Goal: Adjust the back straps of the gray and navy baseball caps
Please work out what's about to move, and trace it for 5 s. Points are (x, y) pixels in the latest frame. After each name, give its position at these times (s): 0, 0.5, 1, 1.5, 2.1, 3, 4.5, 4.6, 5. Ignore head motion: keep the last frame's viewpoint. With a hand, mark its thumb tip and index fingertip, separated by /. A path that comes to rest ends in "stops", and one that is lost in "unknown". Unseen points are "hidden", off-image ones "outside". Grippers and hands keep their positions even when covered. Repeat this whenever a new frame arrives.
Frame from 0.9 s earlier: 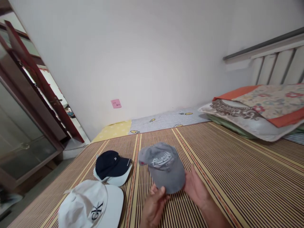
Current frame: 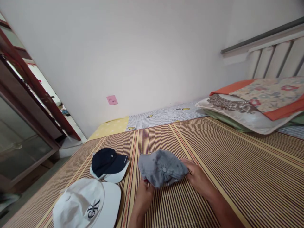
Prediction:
gray baseball cap with Always lettering: (163, 168) (176, 189) (176, 193) (176, 204) (180, 194) (177, 200) (175, 205) stops
left hand: (156, 182)/(153, 174) (161, 183)/(165, 183) (163, 187)/(162, 193) (160, 184)/(159, 191) (161, 184)/(159, 186) (160, 183)/(160, 186) (160, 186)/(160, 187) (160, 187)/(160, 187) (162, 188)/(162, 188)
right hand: (181, 174)/(175, 171) (190, 179)/(184, 180) (175, 172)/(177, 177) (174, 184)/(176, 182) (190, 159)/(188, 159) (169, 175)/(169, 179) (164, 185)/(169, 189) (164, 185)/(170, 189) (166, 189)/(172, 193)

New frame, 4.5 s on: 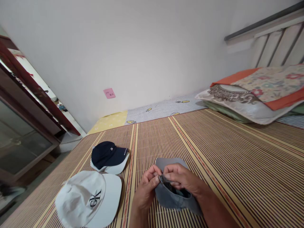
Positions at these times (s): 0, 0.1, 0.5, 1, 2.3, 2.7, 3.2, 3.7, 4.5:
gray baseball cap with Always lettering: (175, 194) (175, 194) (176, 194) (179, 195) (176, 195) (177, 194) (181, 195) (182, 192) (183, 191)
left hand: (159, 176)/(159, 177) (160, 177)/(160, 177) (162, 178)/(161, 178) (163, 178)/(163, 180) (165, 169)/(163, 174) (164, 168)/(162, 172) (175, 179)/(173, 179) (173, 179)/(170, 181) (179, 178)/(174, 174)
right hand: (164, 175)/(169, 178) (163, 175)/(169, 178) (165, 179)/(171, 182) (168, 177)/(170, 179) (166, 166)/(163, 168) (167, 172)/(163, 171) (170, 166)/(171, 167) (174, 167)/(174, 168) (178, 169)/(178, 169)

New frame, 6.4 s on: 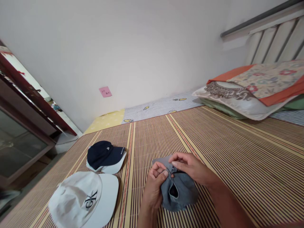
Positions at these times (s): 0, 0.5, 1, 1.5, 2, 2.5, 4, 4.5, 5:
gray baseball cap with Always lettering: (177, 188) (178, 188) (178, 189) (171, 193) (170, 198) (176, 187) stops
left hand: (168, 171)/(164, 171) (170, 173)/(165, 173) (170, 173)/(165, 173) (166, 169)/(162, 169) (164, 168)/(161, 170) (164, 169)/(162, 171) (163, 173)/(162, 173) (159, 173)/(166, 171) (162, 178)/(164, 169)
right hand: (172, 164)/(171, 165) (172, 172)/(172, 171) (170, 169)/(171, 171) (165, 169)/(164, 173) (156, 176)/(156, 182) (172, 162)/(166, 162) (171, 168)/(176, 171) (171, 172)/(175, 175) (171, 172)/(175, 175)

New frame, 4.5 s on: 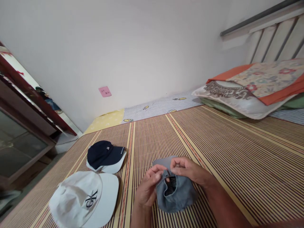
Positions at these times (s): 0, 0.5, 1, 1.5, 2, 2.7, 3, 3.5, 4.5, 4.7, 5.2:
left hand: (159, 173)/(166, 170) (162, 177)/(164, 169) (168, 176)/(165, 171) (165, 177)/(162, 171) (160, 184)/(160, 186) (160, 182)/(159, 177) (161, 180)/(159, 175) (160, 176)/(159, 178) (164, 175)/(159, 177) (164, 174)/(158, 178) (164, 175)/(161, 176)
right hand: (170, 171)/(175, 174) (171, 171)/(175, 174) (171, 171)/(174, 173) (174, 168)/(177, 171) (179, 163)/(181, 167) (175, 170)/(173, 168) (170, 181)/(165, 175) (170, 177)/(165, 173) (169, 179)/(164, 177) stops

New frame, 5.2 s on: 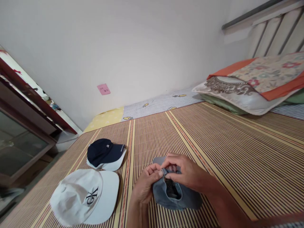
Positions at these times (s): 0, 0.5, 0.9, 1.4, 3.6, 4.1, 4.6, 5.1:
gray baseball cap with Always lettering: (175, 190) (173, 189) (172, 185) (172, 182) (162, 186) (155, 184) (164, 179) (168, 179)
left hand: (164, 172)/(161, 173) (156, 171)/(157, 174) (153, 172)/(155, 173) (149, 180)/(153, 182) unknown
right hand: (169, 176)/(162, 174) (166, 173)/(160, 169) (172, 170)/(171, 168) (187, 163)/(189, 167) (172, 148)/(168, 148) (172, 158)/(160, 157) (176, 147)/(165, 148) (175, 150)/(170, 151)

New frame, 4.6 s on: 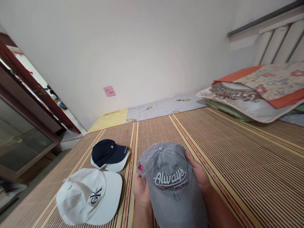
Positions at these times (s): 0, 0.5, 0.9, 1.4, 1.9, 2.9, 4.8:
gray baseball cap with Always lettering: (169, 182) (172, 183) (174, 181) (174, 180) (174, 179) (174, 179) (180, 173)
right hand: (181, 151)/(170, 151) (181, 154)/(175, 155) (185, 152)/(181, 152) (185, 152)/(182, 151) (186, 150)/(183, 149) (182, 156)/(184, 154) unknown

